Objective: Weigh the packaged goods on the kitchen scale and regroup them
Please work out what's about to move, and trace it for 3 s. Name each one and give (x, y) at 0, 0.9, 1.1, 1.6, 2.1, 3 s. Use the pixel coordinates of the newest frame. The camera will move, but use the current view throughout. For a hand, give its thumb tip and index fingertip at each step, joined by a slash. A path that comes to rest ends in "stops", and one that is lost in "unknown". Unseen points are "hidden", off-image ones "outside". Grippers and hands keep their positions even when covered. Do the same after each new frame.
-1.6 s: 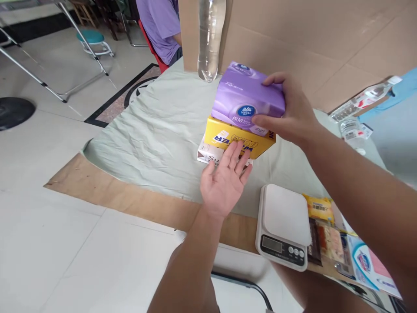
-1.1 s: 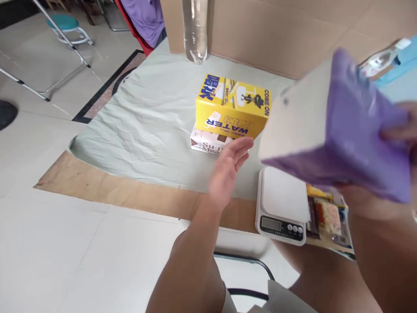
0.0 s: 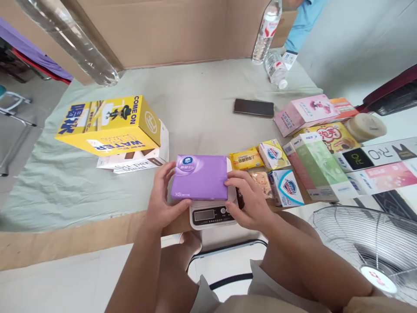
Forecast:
purple tissue pack: (201, 177) (267, 122) (274, 116) stops
yellow WATER box: (109, 125) (109, 125) (109, 125) (109, 125) (109, 125) (163, 145)
right hand: (226, 199)/(223, 185) (285, 184)/(299, 167) (290, 179)/(305, 160) (287, 177)/(297, 161) (228, 182)/(228, 163) (200, 181)/(187, 158)

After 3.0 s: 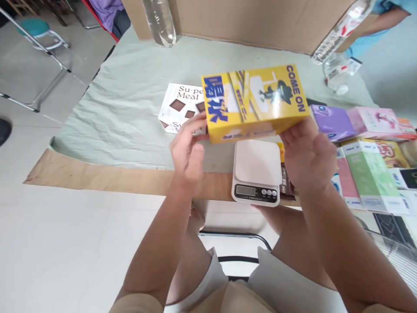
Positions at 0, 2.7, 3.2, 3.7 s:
yellow WATER box: (254, 103) hidden outside outside
right hand: (311, 136)/(280, 119) outside outside outside

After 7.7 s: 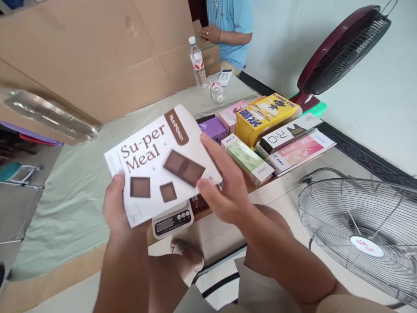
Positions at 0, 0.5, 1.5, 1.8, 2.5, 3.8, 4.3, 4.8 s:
white Super Meal box: (163, 165) (265, 92) (273, 97) stops
green toothpaste box: (246, 159) (246, 159) (247, 158) (246, 160) (174, 186) (131, 224) (134, 217) (133, 215)
left hand: (123, 169)/(136, 169) (247, 73)/(237, 81) (225, 138)/(224, 138) (229, 137)/(228, 139) (146, 195)/(142, 198) (109, 222)/(103, 219) (118, 217)/(118, 209) (107, 231)/(105, 225)
right hand: (198, 181)/(198, 137) (318, 139)/(326, 113) (264, 180)/(253, 169) (255, 175)/(249, 171) (183, 211)/(183, 202) (142, 246)/(140, 229) (133, 249)/(122, 245) (162, 216)/(156, 212)

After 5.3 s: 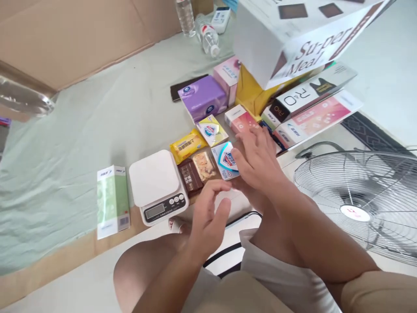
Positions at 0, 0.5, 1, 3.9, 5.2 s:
pink toothpaste box: (242, 123) (250, 120) (235, 127) (96, 210) (82, 215)
left hand: (226, 195)/(232, 190) (256, 120)/(255, 121) (233, 149)/(232, 136) unknown
right hand: (234, 149)/(234, 138) (246, 142)/(244, 145) (235, 157)/(226, 151) (104, 249)/(105, 211) (157, 224)/(141, 207)

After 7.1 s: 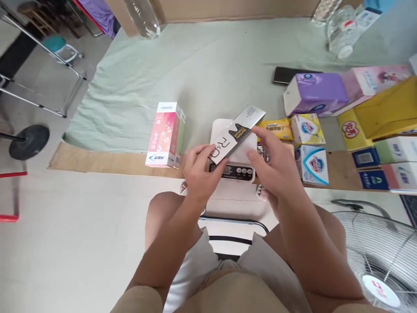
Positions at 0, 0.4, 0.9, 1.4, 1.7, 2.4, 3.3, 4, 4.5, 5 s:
silver and black R&O box: (237, 135) (228, 134) (225, 135) (197, 127) (185, 139) (184, 141) (186, 137) stops
pink toothpaste box: (403, 177) (403, 177) (403, 177) (403, 177) (403, 177) (403, 177) (403, 177) (403, 177) outside outside
left hand: (222, 156)/(213, 144) (221, 161)/(202, 139) (222, 156)/(210, 142) (181, 183)/(160, 156) (142, 153)/(143, 143) (158, 151)/(161, 139) (121, 178)/(102, 152) outside (409, 176)/(411, 160) (379, 181)/(397, 151)
right hand: (245, 150)/(247, 128) (243, 148)/(245, 132) (225, 156)/(225, 136) (195, 143)/(193, 136) (186, 149)/(183, 144) (177, 165)/(173, 155) (186, 168)/(186, 144) outside outside (395, 140)/(415, 107)

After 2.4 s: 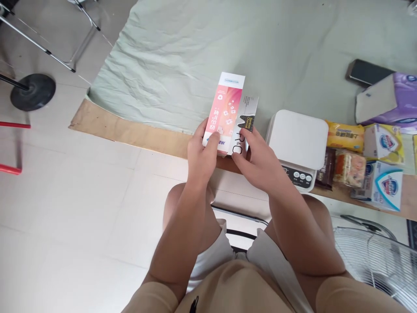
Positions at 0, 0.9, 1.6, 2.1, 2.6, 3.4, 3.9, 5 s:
pink toothpaste box: outside outside outside outside outside (254, 119) hidden (252, 117)
left hand: (216, 131)/(219, 118) (206, 159)/(199, 120) outside outside outside (208, 122)/(204, 106) (214, 130)/(227, 108) (211, 131)/(226, 111)
right hand: (234, 153)/(228, 140) (262, 160)/(265, 131) outside outside outside (266, 131)/(277, 94) unknown

